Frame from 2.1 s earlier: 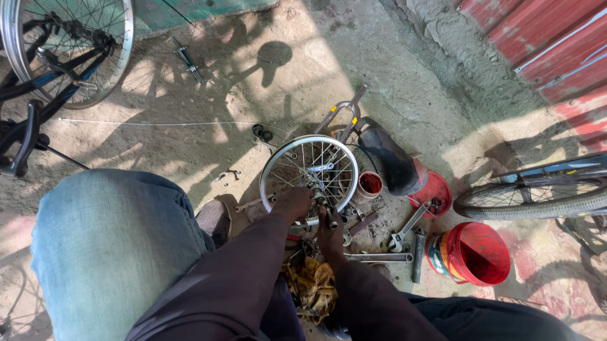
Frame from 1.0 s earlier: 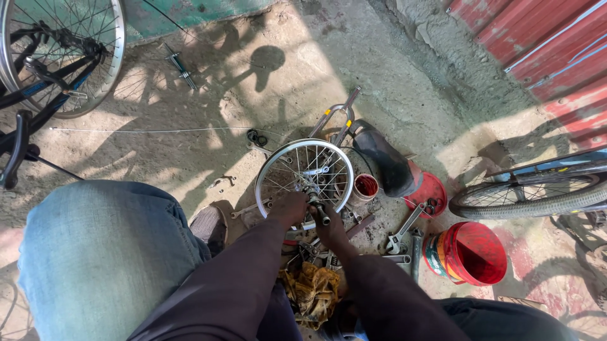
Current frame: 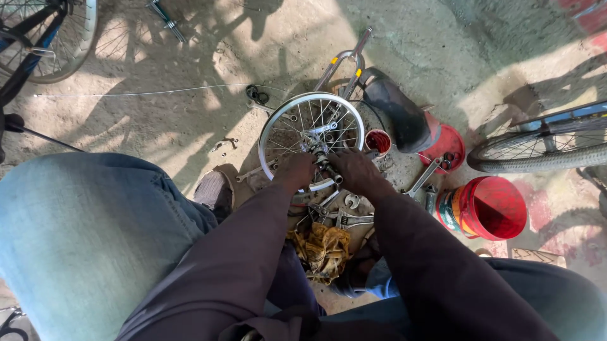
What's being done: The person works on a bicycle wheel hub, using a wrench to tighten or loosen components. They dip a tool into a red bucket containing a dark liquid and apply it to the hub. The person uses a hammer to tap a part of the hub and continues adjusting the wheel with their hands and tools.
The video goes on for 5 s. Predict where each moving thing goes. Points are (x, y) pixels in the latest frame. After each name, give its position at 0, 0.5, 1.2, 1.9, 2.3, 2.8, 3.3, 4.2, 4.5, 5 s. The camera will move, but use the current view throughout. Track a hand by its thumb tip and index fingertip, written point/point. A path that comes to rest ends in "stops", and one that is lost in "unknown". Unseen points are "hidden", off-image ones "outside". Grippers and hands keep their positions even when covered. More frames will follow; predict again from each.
long thin metal cable: (218, 85) (218, 85) (218, 85) (218, 85) (218, 85) (218, 85) (218, 85) (241, 81) (258, 79) (297, 90)
left hand: (315, 163)/(314, 156) (310, 161)/(306, 156) (314, 165)/(313, 158) (312, 174)/(313, 167) (312, 173)/(312, 164) (315, 172)/(310, 175) (304, 173)/(298, 166) (371, 123)/(359, 124) (420, 140)/(420, 136) (501, 187)/(484, 188)
right hand: (325, 171)/(328, 162) (320, 159)/(310, 174) (327, 175)/(331, 167) (327, 176)/(333, 166) (321, 173)/(329, 165) (321, 161)/(315, 171) (315, 186)/(326, 171) (438, 138)/(438, 131) (472, 148)/(463, 142) (531, 195)/(532, 199)

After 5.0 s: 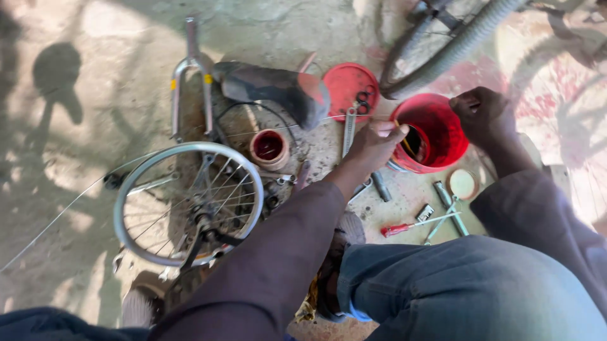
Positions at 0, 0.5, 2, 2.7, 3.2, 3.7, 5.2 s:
red plastic bucket: (429, 133) (430, 133) outside outside outside hidden hidden
dark-handled crank puller wrench: (223, 238) (223, 238) hidden hidden hidden hidden (247, 221)
left hand: (406, 128)/(398, 131) (425, 130)/(402, 134) outside outside outside/(577, 265) (222, 177)/(223, 204) (208, 262)/(189, 239)
right hand: (453, 103)/(458, 105) (466, 135)/(468, 139) outside outside outside (222, 195)/(219, 196) (254, 225)/(257, 213)

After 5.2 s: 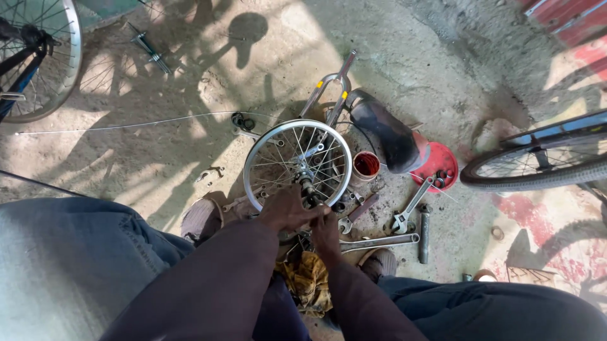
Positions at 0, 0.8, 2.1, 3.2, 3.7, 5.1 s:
dark-handled crank puller wrench: (317, 207) (327, 199) stops
left hand: (330, 205)/(299, 187) (331, 212)/(301, 187) (333, 214)/(307, 194) (333, 210)/(306, 189) (333, 209)/(308, 193) (333, 211)/(312, 196)
right hand: (318, 213)/(323, 206) (320, 192)/(330, 193) (322, 196)/(334, 198) (322, 196)/(325, 198) (326, 198)/(325, 210) (328, 197)/(335, 204)

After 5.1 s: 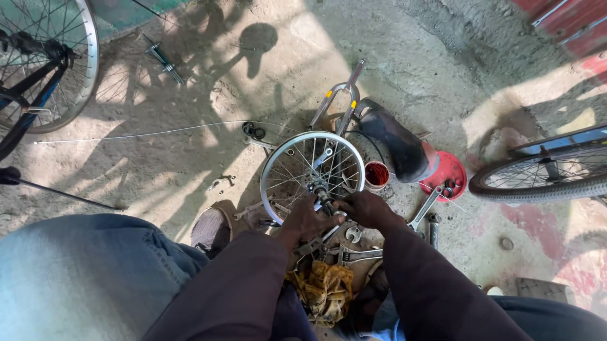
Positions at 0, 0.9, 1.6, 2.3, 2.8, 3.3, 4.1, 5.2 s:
small silver spoked wheel with pedals: (312, 182) (312, 178) (325, 162) (357, 163) (357, 178) (347, 184) (339, 186) (301, 162)
dark-handled crank puller wrench: (336, 207) (329, 214) (339, 167) (397, 169) (400, 176) (382, 182) (364, 190) (346, 160)
left hand: (340, 218)/(319, 202) (340, 214)/(318, 206) (316, 142)/(322, 155) (390, 117)/(393, 143) (341, 146)/(339, 166) (331, 127)/(352, 150) (318, 128)/(344, 161) (317, 163)/(319, 165)
right hand: (335, 203)/(342, 210) (333, 218)/(332, 223) (320, 165)/(316, 183) (387, 137)/(366, 154) (429, 111)/(358, 172) (403, 131)/(333, 163) (371, 147)/(367, 190) (337, 146)/(339, 179)

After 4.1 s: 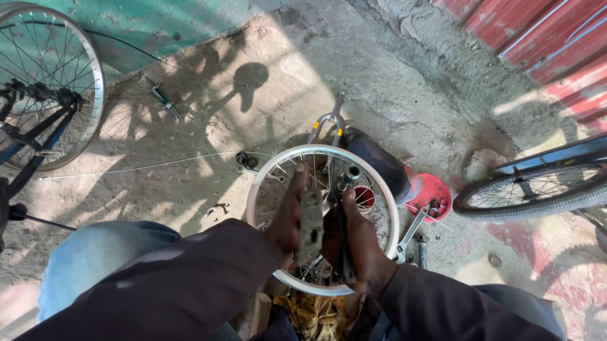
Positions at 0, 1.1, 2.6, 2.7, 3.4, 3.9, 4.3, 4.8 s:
small silver spoked wheel with pedals: (322, 220) (292, 194) (296, 194) (298, 194) (311, 251) (313, 196) (321, 176) (332, 180)
dark-handled crank puller wrench: (344, 223) (330, 194) (344, 206) (345, 204) (353, 260) (352, 203) (358, 193) (357, 196)
left hand: (302, 168)/(325, 198) (308, 193)/(311, 195) (305, 194)/(306, 205) (306, 196)/(304, 209) (335, 238)/(335, 258) (351, 186)/(324, 211) (364, 182)/(340, 202) (357, 178)/(342, 203)
right hand: (349, 184)/(347, 223) (322, 182)/(325, 211) (327, 193)/(347, 226) (329, 192)/(348, 227) (339, 238)/(343, 262) (341, 182)/(342, 208) (354, 191)/(351, 212) (338, 197)/(361, 223)

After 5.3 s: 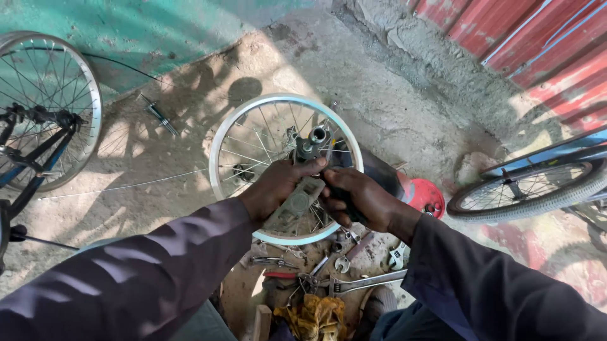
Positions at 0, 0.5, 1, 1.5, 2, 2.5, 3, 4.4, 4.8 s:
small silver spoked wheel with pedals: (285, 170) (295, 162) (305, 168) (307, 162) (294, 192) (266, 214) (244, 207) (303, 177) (307, 202)
dark-handled crank puller wrench: (334, 180) (323, 170) (322, 171) (317, 164) (326, 167) (328, 209) (329, 219) hidden hidden
left hand: (331, 161)/(328, 182) (329, 147)/(335, 167) (322, 167)/(339, 177) (330, 152)/(337, 175) (312, 167)/(310, 193) (294, 195)/(293, 207) (277, 178)/(277, 185) (285, 186)/(278, 198) (255, 197)/(239, 197)
right hand: (325, 172)/(326, 195) (322, 165)/(326, 188) (324, 169)/(335, 205) (321, 155)/(321, 190) (333, 155)/(338, 193) (328, 210)/(328, 226) (337, 220)/(333, 234) (358, 145)/(353, 159) (293, 195)/(308, 184)

